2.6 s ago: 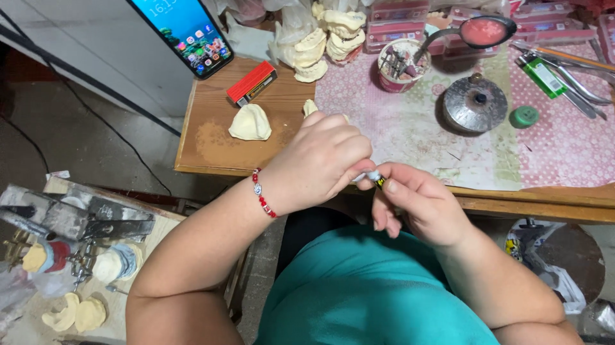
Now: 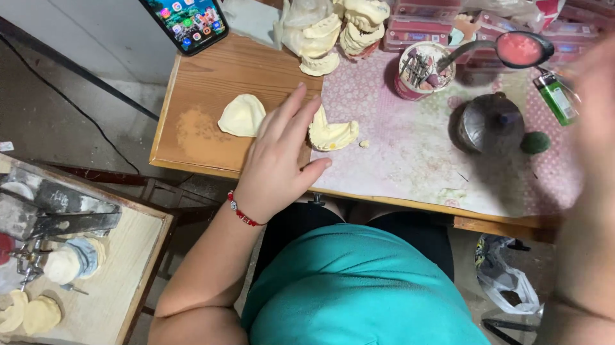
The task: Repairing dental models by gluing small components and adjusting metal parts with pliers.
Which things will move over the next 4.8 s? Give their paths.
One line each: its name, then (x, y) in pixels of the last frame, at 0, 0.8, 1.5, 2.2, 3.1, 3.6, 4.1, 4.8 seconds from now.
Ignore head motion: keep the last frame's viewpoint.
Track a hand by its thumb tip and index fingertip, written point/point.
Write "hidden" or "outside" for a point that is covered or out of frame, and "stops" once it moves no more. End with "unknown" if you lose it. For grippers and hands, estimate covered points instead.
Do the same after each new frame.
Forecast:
cream horseshoe-shaped lower dental model: (332, 135) (331, 135) (381, 87) (371, 92) (374, 101) (373, 103) (367, 100) (371, 98)
small cream plaster tooth fragment: (364, 144) (392, 119) (433, 108) (420, 104) (397, 124) (395, 125) stops
left hand: (327, 158)/(318, 99) (325, 150)/(320, 86) (361, 121)/(343, 33) (354, 127)/(340, 48) (367, 138)/(357, 64) (378, 140)/(363, 69) (377, 136)/(361, 69) (373, 142)/(355, 60)
right hand: (519, 92)/(525, 97) (395, 123)/(384, 109) (437, 118)/(420, 102) (422, 122)/(410, 96) (394, 143)/(396, 119) (391, 143)/(394, 119) (398, 128)/(393, 115) (396, 131)/(397, 119)

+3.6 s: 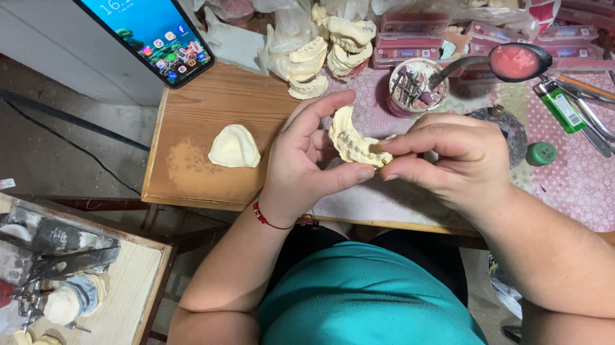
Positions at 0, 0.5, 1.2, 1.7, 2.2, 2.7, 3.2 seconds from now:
left hand: (370, 171)/(350, 98) (369, 166)/(347, 97) (364, 174)/(341, 89) (367, 172)/(342, 92) (368, 168)/(341, 94) (369, 167)/(343, 93) (368, 173)/(341, 85)
right hand: (383, 173)/(385, 148) (390, 156)/(385, 143) (388, 160)/(388, 147) (390, 160)/(387, 150) (390, 153)/(388, 146) (389, 152)/(386, 144) (392, 161)/(389, 150)

